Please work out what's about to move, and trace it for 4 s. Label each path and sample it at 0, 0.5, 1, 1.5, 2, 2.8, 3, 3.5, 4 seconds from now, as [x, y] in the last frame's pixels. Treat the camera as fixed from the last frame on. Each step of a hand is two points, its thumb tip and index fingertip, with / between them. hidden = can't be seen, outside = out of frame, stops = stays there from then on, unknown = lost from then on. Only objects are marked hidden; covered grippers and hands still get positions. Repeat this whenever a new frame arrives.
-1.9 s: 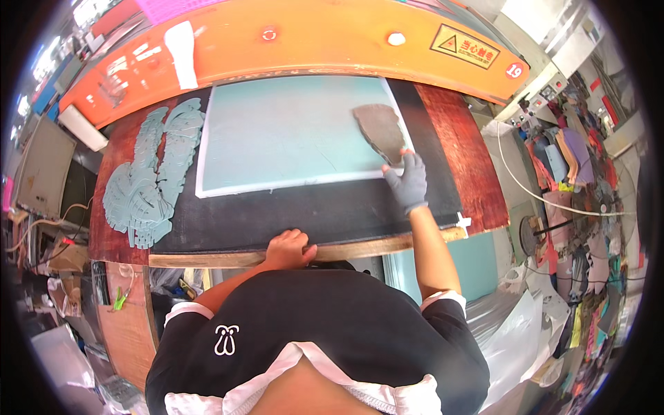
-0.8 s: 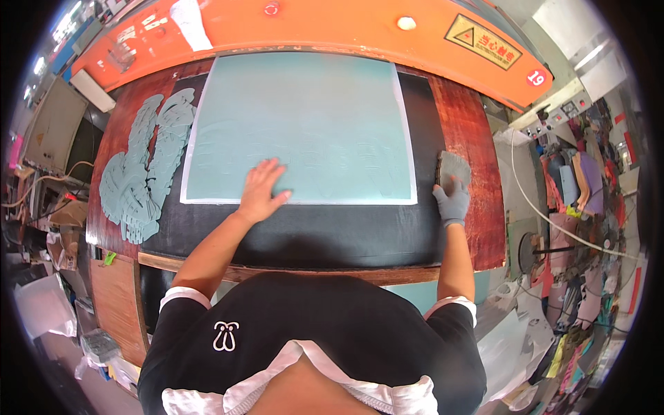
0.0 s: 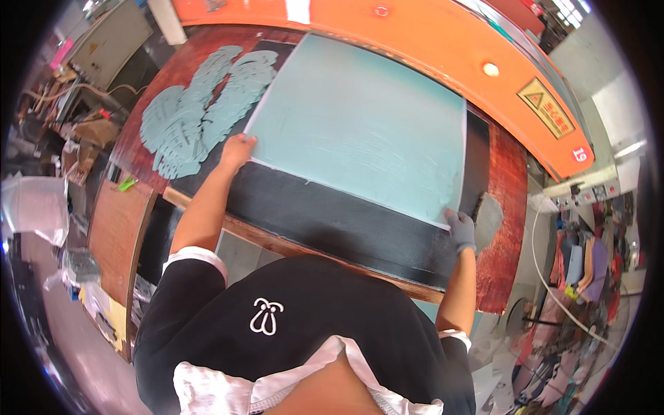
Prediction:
large teal sheet: [363, 130] [355, 151] [351, 138] [346, 149] [353, 148] [354, 150] [352, 143] [366, 140] [366, 145]
bunch of teal cut-out pieces: hidden hidden [288, 159] [380, 62] [334, 188] [372, 128] [384, 121] [462, 78] [453, 117]
left hand: [254, 138]/[252, 144] [257, 182]/[267, 178] [265, 186]/[277, 187] [263, 190]/[275, 192] [322, 215]/[334, 217] [312, 210]/[326, 213] [310, 209]/[323, 213] [305, 209]/[319, 210] [361, 230]/[372, 232]
right hand: [450, 210]/[446, 217] [431, 207]/[446, 196] [299, 151]/[300, 151] [409, 43]/[402, 47] [334, 205]/[332, 197] [407, 115]/[398, 117] [413, 102]/[407, 102] [494, 81]/[483, 69] [490, 110]/[478, 102]

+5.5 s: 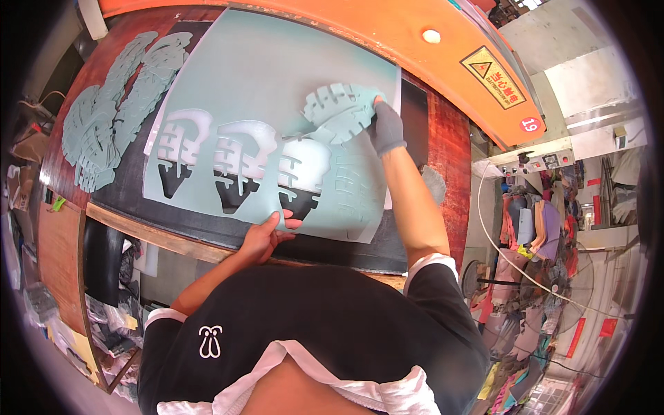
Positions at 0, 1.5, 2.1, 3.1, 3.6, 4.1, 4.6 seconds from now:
large teal sheet: [278, 124] [280, 119] [278, 122] [279, 105] [279, 105] [279, 105] [277, 122]
bunch of teal cut-out pieces: [340, 111] [377, 128] [430, 95] [189, 157] [94, 152] [94, 144] [94, 144]
left hand: [276, 212]/[289, 213] [323, 218]/[336, 221] [336, 230]/[342, 230] [199, 220]/[207, 215] [95, 192]/[100, 187] [94, 183]/[95, 179] [158, 169]/[159, 163]
right hand: [377, 100]/[368, 99] [402, 115]/[394, 115] [464, 86]/[453, 79] [201, 103]/[189, 108] [113, 133]/[106, 125] [128, 168]/[116, 153] [379, 209]/[390, 214]

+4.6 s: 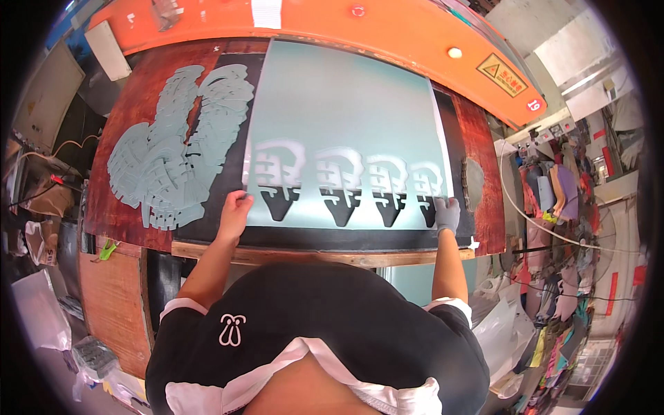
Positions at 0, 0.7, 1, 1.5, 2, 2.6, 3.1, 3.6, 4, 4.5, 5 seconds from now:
grey metal cutting die: [473, 184] [473, 184] [473, 184] [471, 178] [472, 174] [311, 134] [299, 132] [295, 136] [297, 138] [282, 129] [282, 129]
large teal sheet: [348, 140] [347, 157] [352, 156] [348, 146] [348, 146] [348, 146] [348, 146] [348, 146] [348, 146] [348, 146] [341, 181]
red wooden sliding table with black cutting board: [306, 156] [306, 156] [306, 156] [306, 156] [306, 156] [306, 156] [306, 156] [306, 156] [306, 156] [291, 157] [302, 160]
left hand: [250, 196]/[244, 191] [235, 196]/[224, 187] [267, 167]/[257, 145] [269, 170]/[262, 147] [247, 182]/[246, 173] [255, 184]/[257, 174] [250, 150]/[249, 139] [266, 102]/[269, 96] [264, 100]/[264, 94] [236, 237]/[235, 230] [229, 222]/[222, 232]
right hand: [441, 199]/[448, 201] [446, 220]/[441, 222] [445, 200]/[441, 206] [459, 181]/[472, 178] [467, 171]/[472, 166] [299, 124]/[312, 114] [308, 145]/[321, 128] [293, 178]/[299, 143] [293, 176]/[300, 140] [369, 246]/[375, 242] [367, 223]/[371, 221]

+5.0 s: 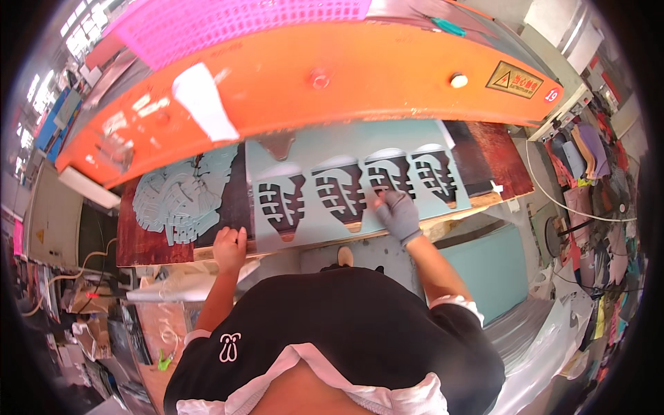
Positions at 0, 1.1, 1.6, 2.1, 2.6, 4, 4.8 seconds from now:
grey metal cutting die: [277, 144] [277, 144] [277, 144] [277, 144] [319, 235] [384, 236] [359, 256]
large teal sheet: [348, 171] [352, 198] [358, 279] [374, 361] stops
red wooden sliding table with black cutting board: [316, 182] [301, 197] [298, 249] [319, 305] [327, 332] stops
left hand: [244, 229]/[237, 241] [233, 222]/[229, 229] [268, 318]/[265, 322] [302, 395]/[298, 400] [299, 339]/[292, 328] [290, 351]/[289, 341] [288, 353]/[287, 343]
right hand: [382, 203]/[387, 201] [457, 179]/[461, 179] [490, 236]/[491, 241] [503, 305]/[504, 305] [330, 325]/[337, 292] [378, 293]/[384, 265] [349, 314]/[359, 281]

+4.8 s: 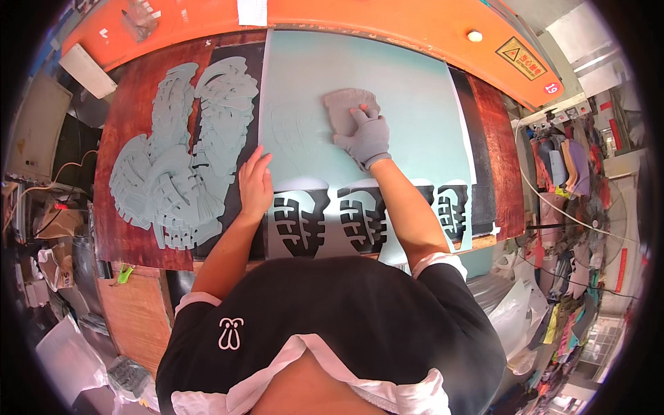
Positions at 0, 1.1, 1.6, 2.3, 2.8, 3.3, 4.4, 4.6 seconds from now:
grey metal cutting die: [351, 119] [352, 128] [351, 121] [336, 129] stops
large teal sheet: [363, 143] [363, 143] [363, 143] [363, 143] [383, 194] [376, 227] [372, 255] [369, 284]
red wooden sliding table with black cutting board: [311, 154] [311, 154] [311, 154] [322, 167] [341, 190] [342, 208] [331, 259] [329, 285]
left hand: [266, 171]/[269, 157] [263, 170]/[266, 156] [264, 169]/[266, 155] [266, 236]/[263, 221] [254, 231]/[249, 236] [239, 222]/[235, 228] [259, 296]/[254, 302] [271, 332]/[267, 338]
right hand: [338, 140]/[354, 113] [364, 129]/[378, 114] [337, 141]/[358, 113] [416, 224]/[419, 223] [408, 229]/[411, 227] [472, 210]/[470, 207] [460, 261]/[461, 260] [455, 286]/[466, 280]

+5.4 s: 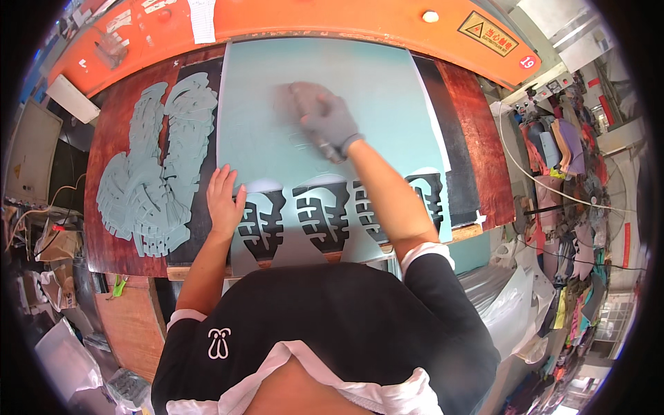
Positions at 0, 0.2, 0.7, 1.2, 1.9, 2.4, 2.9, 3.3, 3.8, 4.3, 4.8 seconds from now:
grey metal cutting die: [313, 117] [354, 112] [363, 124] [363, 123] [363, 123] [363, 123] [363, 123] [363, 123] [363, 123] [344, 128] [397, 136]
large teal sheet: [330, 147] [330, 147] [330, 147] [329, 152] [299, 134] [262, 120] [226, 71] [289, 87] [318, 160] stops
red wooden sliding table with black cutting board: [296, 161] [296, 161] [296, 161] [303, 169] [279, 144] [254, 128] [238, 72] [277, 96] [300, 179] [315, 173] [315, 173]
left hand: [243, 187]/[235, 171] [241, 189]/[235, 174] [239, 190]/[234, 174] [232, 248]/[226, 259] [190, 170]/[189, 183] [146, 149]/[145, 159] [115, 108]/[112, 119] [147, 147]/[144, 160] [203, 263]/[200, 278] [314, 204]/[311, 178] [314, 209]/[311, 185]
right hand: [303, 123]/[319, 98] [341, 123]/[356, 97] [359, 133]/[375, 110] [399, 229]/[406, 225] [445, 75]/[437, 76] [381, 114]/[387, 116] [353, 63]/[355, 77] [432, 131]/[433, 142] [445, 194]/[451, 190] [336, 153]/[355, 120] [392, 153]/[404, 126]

